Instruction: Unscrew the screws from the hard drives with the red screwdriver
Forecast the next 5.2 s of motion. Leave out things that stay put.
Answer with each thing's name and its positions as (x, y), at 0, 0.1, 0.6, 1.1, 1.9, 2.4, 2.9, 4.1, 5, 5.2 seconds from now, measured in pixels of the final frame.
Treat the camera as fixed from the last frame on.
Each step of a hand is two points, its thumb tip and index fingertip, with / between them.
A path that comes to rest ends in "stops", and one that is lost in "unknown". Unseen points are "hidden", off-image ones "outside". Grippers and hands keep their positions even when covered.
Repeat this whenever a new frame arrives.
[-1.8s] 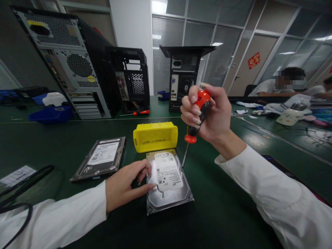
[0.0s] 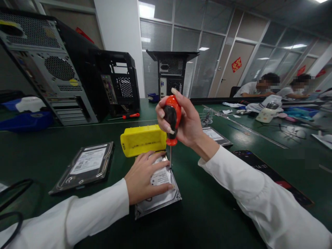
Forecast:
right hand: (177, 91)/(165, 105) (173, 94)/(165, 107) (178, 90)/(169, 105) (181, 88)/(165, 99) (181, 86)/(167, 106) (175, 95)/(170, 112) (185, 90)/(177, 108) (177, 90)/(169, 107) (182, 89)/(168, 101) (181, 87)/(171, 104)

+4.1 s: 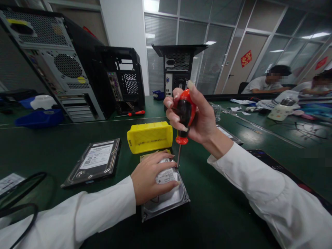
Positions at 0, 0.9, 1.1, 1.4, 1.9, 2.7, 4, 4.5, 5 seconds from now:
red and black screwdriver: (183, 127) (184, 126) (184, 125) (183, 126) (184, 126) (183, 126) (183, 126) (183, 126) (195, 116)
left hand: (178, 184)/(179, 167) (177, 185)/(178, 166) (178, 184)/(179, 166) (178, 184)/(179, 166) (178, 185)/(179, 166) (178, 184)/(179, 166) (177, 183)/(178, 166) (175, 179)/(170, 151) (171, 175)/(165, 151)
right hand: (188, 82)/(179, 101) (193, 82)/(178, 95) (192, 80)/(180, 98) (182, 85)/(178, 100) (192, 81)/(181, 102) (193, 83)/(174, 103) (187, 81)/(181, 95) (188, 79)/(177, 97) (215, 71)/(201, 89)

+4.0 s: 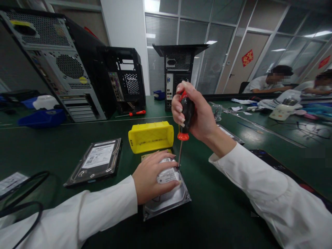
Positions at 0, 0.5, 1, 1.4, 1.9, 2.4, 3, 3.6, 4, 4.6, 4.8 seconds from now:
red and black screwdriver: (184, 126) (184, 125) (196, 116) (192, 120) (189, 122) (188, 124) (181, 125) (181, 127) (176, 126) (180, 126) (181, 127)
silver hard drive with white label: (165, 181) (165, 181) (164, 181) (167, 198) (170, 201) stops
left hand: (178, 183)/(179, 166) (176, 178)/(171, 150) (172, 175)/(166, 151) (180, 191)/(170, 159) (183, 202)/(174, 163) stops
right hand: (188, 81)/(182, 95) (189, 79)/(178, 97) (215, 71)/(202, 89) (209, 74)/(196, 92) (206, 74)/(192, 94) (206, 75)/(190, 96) (191, 88)/(178, 92) (179, 95)/(180, 103) (186, 89)/(169, 99) (191, 83)/(172, 96) (191, 89)/(179, 99)

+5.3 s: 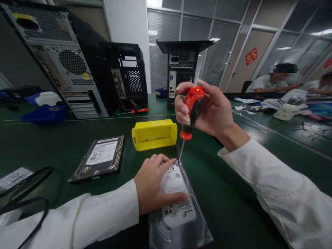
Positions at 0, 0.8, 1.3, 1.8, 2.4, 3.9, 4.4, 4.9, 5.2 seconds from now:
red and black screwdriver: (189, 124) (184, 124) (185, 125) (186, 123) (189, 123) (190, 122) (164, 124) (154, 129) (153, 129)
left hand: (187, 198)/(178, 161) (187, 198)/(178, 161) (187, 198)/(178, 161) (187, 198)/(179, 161) (187, 198)/(179, 162) (156, 171)/(159, 157) (142, 173)/(152, 169) (144, 176)/(153, 173) (144, 175)/(152, 173)
right hand: (200, 76)/(181, 95) (194, 80)/(176, 93) (196, 85)/(184, 95) (197, 78)/(175, 85) (189, 87)/(187, 100) (200, 80)/(193, 92) (171, 72)/(169, 96) (159, 76)/(155, 102) (158, 74)/(154, 102)

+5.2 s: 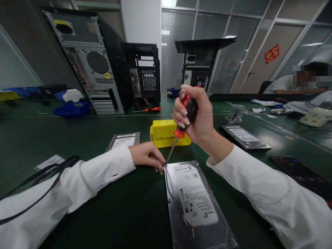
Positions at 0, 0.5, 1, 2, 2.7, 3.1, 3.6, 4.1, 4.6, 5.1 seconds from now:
red and black screwdriver: (182, 127) (181, 128) (182, 128) (171, 125) (174, 125) (173, 124) (175, 125) (173, 125) (173, 127) (177, 125)
right hand: (195, 72)/(185, 100) (195, 73)/(184, 101) (196, 73)/(185, 101) (172, 90)/(170, 95) (177, 88)/(170, 96) (178, 85)/(165, 90) (171, 95)/(177, 96) (180, 85)/(167, 94) (180, 82)/(159, 89) (177, 88)/(171, 90)

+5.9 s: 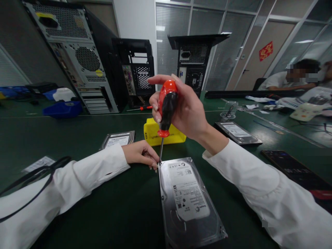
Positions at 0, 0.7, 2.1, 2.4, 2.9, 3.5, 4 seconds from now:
red and black screwdriver: (165, 122) (164, 122) (163, 122) (163, 122) (162, 122) (169, 122) (178, 108)
right hand: (177, 73)/(154, 85) (175, 75)/(154, 89) (165, 82)/(150, 90) (159, 89)/(155, 94) (170, 79)/(151, 91) (163, 87)/(162, 95) (180, 65)/(182, 79)

